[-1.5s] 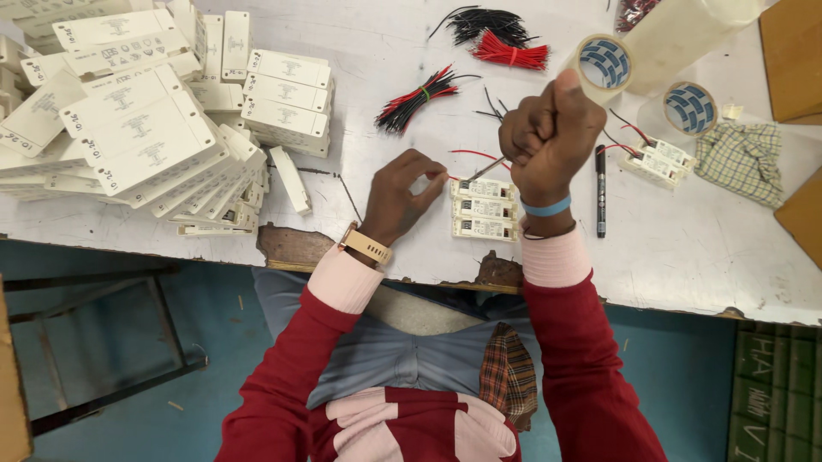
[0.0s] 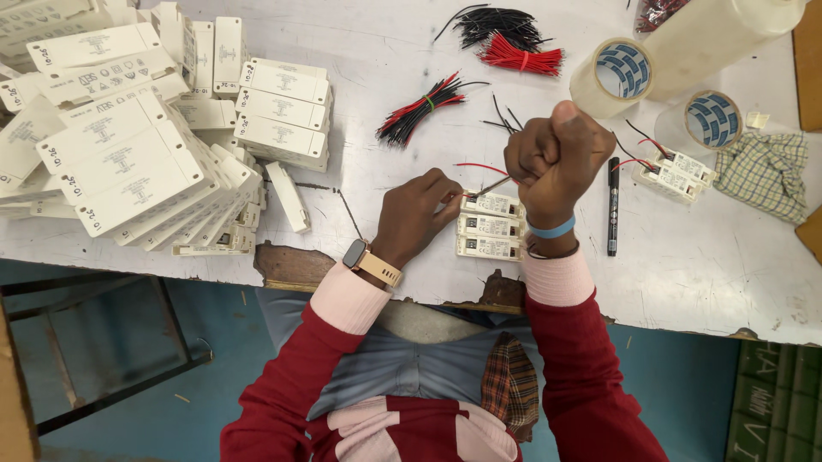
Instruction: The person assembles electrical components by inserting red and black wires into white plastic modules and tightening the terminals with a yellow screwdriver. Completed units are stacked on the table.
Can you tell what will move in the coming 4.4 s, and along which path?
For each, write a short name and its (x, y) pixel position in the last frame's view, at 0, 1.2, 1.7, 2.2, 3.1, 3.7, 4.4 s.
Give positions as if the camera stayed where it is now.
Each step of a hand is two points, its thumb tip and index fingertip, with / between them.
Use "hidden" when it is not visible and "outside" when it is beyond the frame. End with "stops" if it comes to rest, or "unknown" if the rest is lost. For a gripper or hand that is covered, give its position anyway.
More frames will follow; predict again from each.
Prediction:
yellow screwdriver: (501, 182) (557, 180) (620, 211) (556, 251) (501, 200) stops
black wire: hidden (526, 153) (560, 155) (453, 207) (460, 208) stops
left hand: (461, 199)/(457, 196) (456, 206)/(457, 199) (459, 190)/(460, 175) (456, 212)/(458, 204) (460, 214)/(455, 211) stops
right hand: (570, 107)/(566, 159) (538, 181)/(552, 179) (581, 192)/(584, 192) (678, 196)/(613, 233) (593, 114)/(560, 175) (574, 123)/(548, 183) (574, 128)/(553, 191)

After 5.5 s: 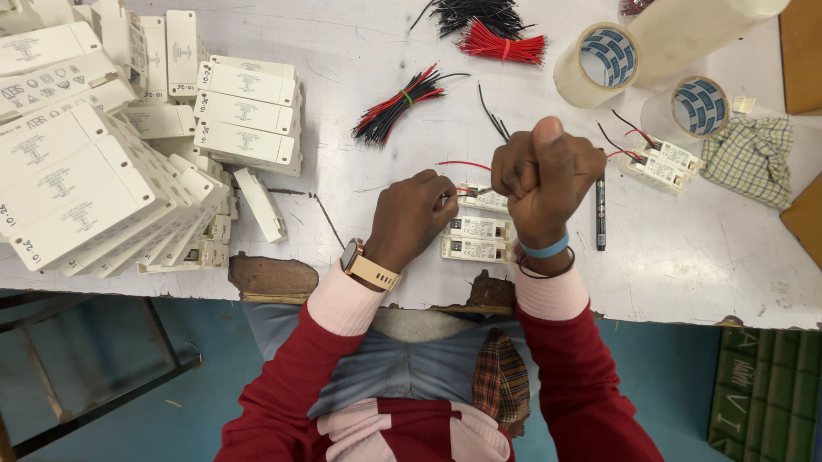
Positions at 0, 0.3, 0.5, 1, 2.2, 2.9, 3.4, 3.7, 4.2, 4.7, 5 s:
yellow screwdriver: (488, 190) (490, 198) (497, 209) (574, 233) (479, 250) (471, 239) (558, 239) (553, 187) (538, 290) (520, 264) (471, 252)
white plastic module: (483, 199) (486, 214) (488, 229) (468, 299) stops
red wire: (464, 163) (464, 163) (464, 163) (478, 182) (437, 232) (439, 228) (442, 230) (441, 235) stops
black wire: (455, 195) (460, 202) (461, 207) hidden (415, 214) stops
black wire: hidden hidden hidden hidden hidden hidden (518, 175) (515, 160) (488, 265) (434, 250) (437, 240)
left hand: (452, 202)/(449, 199) (457, 200)/(452, 199) (459, 200)/(454, 199) (462, 171)/(461, 161) (431, 234)/(428, 229) (433, 233)/(431, 229) (435, 240)/(435, 229) (427, 242)/(431, 238) (472, 248)/(467, 205) (432, 252)/(433, 242) (434, 248)/(430, 241)
right hand: (558, 129)/(541, 190) (570, 129)/(553, 182) (586, 149)/(565, 193) (539, 200)/(546, 240) (584, 194)/(541, 227) (563, 190)/(532, 227) (618, 151)/(598, 195) (537, 185)/(545, 183) (504, 268)/(506, 268) (642, 245)/(581, 274) (588, 208)/(524, 242)

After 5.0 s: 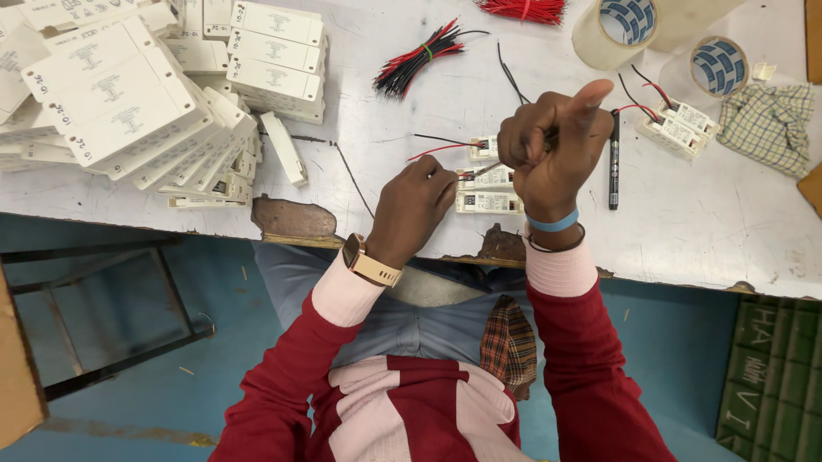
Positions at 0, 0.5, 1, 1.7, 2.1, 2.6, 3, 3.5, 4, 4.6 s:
yellow screwdriver: (493, 166) (477, 167) (488, 160) (531, 172) (567, 194) (709, 200) (686, 193) (577, 203) (564, 165) (590, 210)
white plastic module: (488, 148) (488, 148) (488, 148) (488, 148) (535, 142) (704, 176) (689, 156) (676, 154) stops
white plastic module: (487, 178) (487, 178) (487, 178) (484, 180) (499, 164) (672, 188) (670, 170) stops
white plastic module: (489, 203) (489, 203) (489, 203) (489, 203) (489, 203) (489, 203) (489, 203) (489, 203) (489, 203) (494, 162)
black marker pen: (614, 159) (614, 159) (614, 159) (614, 159) (614, 159) (614, 159) (614, 159) (559, 107) (565, 71) (565, 71)
red wire: (438, 149) (438, 149) (438, 149) (438, 149) (484, 120) (658, 130) (637, 122) (633, 111) stops
red wire: (459, 173) hidden hidden (451, 171) (458, 145) (619, 140) (615, 139) (618, 131) stops
black wire: (442, 137) (442, 137) (442, 137) (442, 137) (463, 115) (651, 112) (643, 106) stops
black wire: (457, 178) (455, 181) (461, 178) (444, 174) (452, 142) (635, 143) (625, 137) (627, 127) stops
black wire: hidden hidden hidden hidden (515, 87) (515, 87) (515, 87) (515, 87) (511, 102) (519, 134)
left hand: (454, 189)/(450, 182) (454, 189)/(448, 187) (455, 193)/(449, 193) (440, 191)/(455, 177) (439, 189)/(451, 165) (452, 193)/(453, 162) (452, 195)/(452, 168) (444, 194)/(444, 170) (452, 192)/(450, 167) (479, 176)/(480, 140)
right hand: (611, 104)/(544, 161) (532, 85)/(518, 152) (562, 78)/(551, 142) (487, 184)/(500, 150) (491, 188)/(511, 142) (649, 203)/(689, 174) (660, 191)/(682, 174) (541, 153)/(552, 149) (516, 126)/(529, 120) (534, 171)/(547, 165)

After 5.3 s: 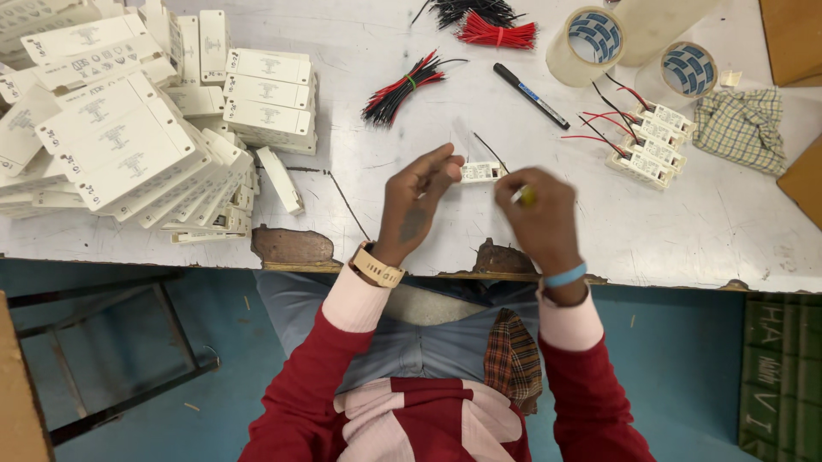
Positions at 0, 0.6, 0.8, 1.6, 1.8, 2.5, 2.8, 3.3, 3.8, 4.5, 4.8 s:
yellow screwdriver: (524, 196) (495, 155) (479, 152) (459, 156) (464, 147) (561, 83) (462, 71) (469, 83) (517, 105) (544, 108) (543, 129)
bundle of red and black wires: (405, 86) (405, 86) (405, 86) (405, 86) (405, 86) (411, 79) (422, 68) (418, 84) (407, 79) (391, 87) (391, 87)
black wire: (469, 164) (432, 169) (435, 169) (438, 170) (438, 170) (423, 160) (423, 160) (423, 160) (423, 160) (423, 160) hidden
red wire: hidden hidden hidden hidden hidden hidden hidden (434, 91) (452, 108) (471, 109) (464, 171)
few loose red and black wires: hidden hidden hidden hidden hidden hidden hidden (432, 89) (450, 117) (455, 131) (455, 131)
left hand: (459, 169)/(456, 148) (429, 170)/(429, 164) (428, 171)/(427, 165) (434, 172)/(433, 166) (435, 173)/(434, 168) (414, 124)/(409, 102) (408, 98)/(406, 75) (397, 98)/(403, 82) (385, 79)/(385, 52) (462, 112)/(464, 103) (436, 153)/(438, 148)
right hand: (498, 188)/(502, 186) (600, 68)/(555, 127) (558, 54)/(529, 119) (479, 80)/(484, 133) (495, 66)/(498, 121) (520, 67)/(522, 94) (439, 76)/(442, 64) (443, 97)/(459, 93) (489, 124)/(502, 119) (501, 106)/(505, 103) (548, 59)/(529, 95)

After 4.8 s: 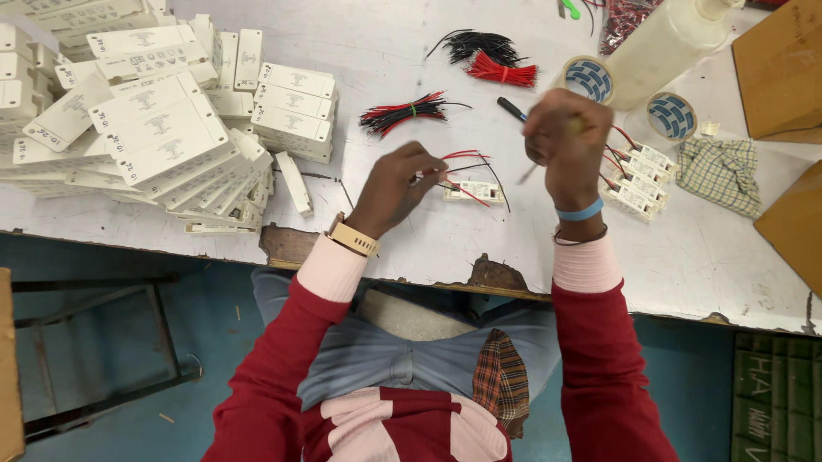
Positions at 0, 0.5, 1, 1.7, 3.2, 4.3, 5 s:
yellow screwdriver: (542, 157) (487, 162) (486, 164) (479, 165) (483, 173) (529, 175) (532, 180)
white plastic module: (473, 193) (473, 193) (473, 193) (473, 193) (473, 193) (454, 207) (615, 231)
black wire: hidden hidden hidden hidden hidden (445, 169) (567, 200)
red wire: (465, 191) (466, 187) (468, 186) (468, 184) (460, 185) (439, 162) (559, 197)
left hand: (441, 172)/(443, 168) (438, 185)/(434, 183) (440, 186)/(436, 185) (441, 185)/(436, 184) (445, 189)/(439, 189) (421, 204)/(420, 202) (433, 202)/(431, 197)
right hand: (549, 95)/(531, 125) (544, 77)/(515, 134) (542, 78)/(513, 134) (526, 82)/(500, 138) (545, 106)/(523, 155) (485, 155)/(495, 150) (599, 236)/(624, 215)

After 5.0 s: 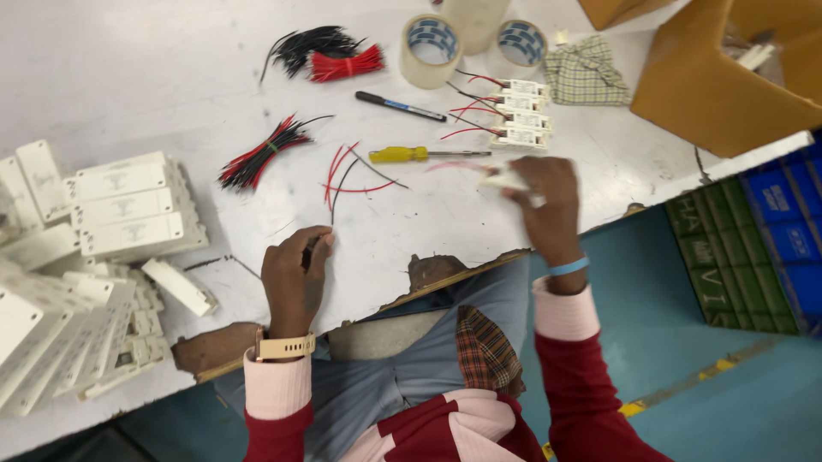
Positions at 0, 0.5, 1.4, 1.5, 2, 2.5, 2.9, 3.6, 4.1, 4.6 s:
white plastic module: (511, 182) (535, 94) (511, 105) stops
set of three white modules: (126, 208) (126, 208) (126, 208) (126, 208) (126, 208) (125, 218) (256, 202) (365, 243) (364, 250) (371, 243)
black wire: (460, 166) (487, 81) (448, 95) stops
red wire: (452, 166) (485, 78) (457, 95) stops
few loose red and black wires: (342, 169) (342, 169) (342, 169) (342, 169) (342, 169) (342, 169) (342, 169) (342, 169) (344, 156) (325, 179)
left hand: (330, 236)/(327, 231) (339, 235)/(334, 232) (323, 248)/(321, 242) (315, 249)/(313, 240) (218, 184)/(141, 154) (135, 180)/(104, 157) (205, 195)/(191, 161) (303, 219)/(298, 200) (347, 199)/(344, 192) (292, 221)/(291, 215)
right hand: (501, 191)/(512, 162) (536, 109)/(541, 87) outside outside (435, 234)/(430, 226) (443, 233)/(433, 226) (416, 243)/(411, 222) (372, 280)/(359, 210) (372, 286)/(354, 227) (394, 243)/(377, 193)

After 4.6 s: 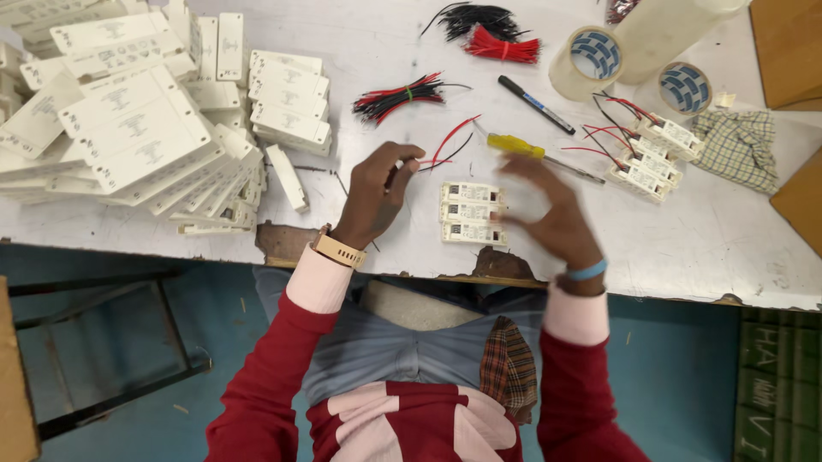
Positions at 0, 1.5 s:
yellow screwdriver: (542, 154) (579, 137)
left hand: (416, 163)/(418, 157) (436, 188)/(433, 182)
right hand: (494, 222)/(501, 171) (558, 139)/(573, 125)

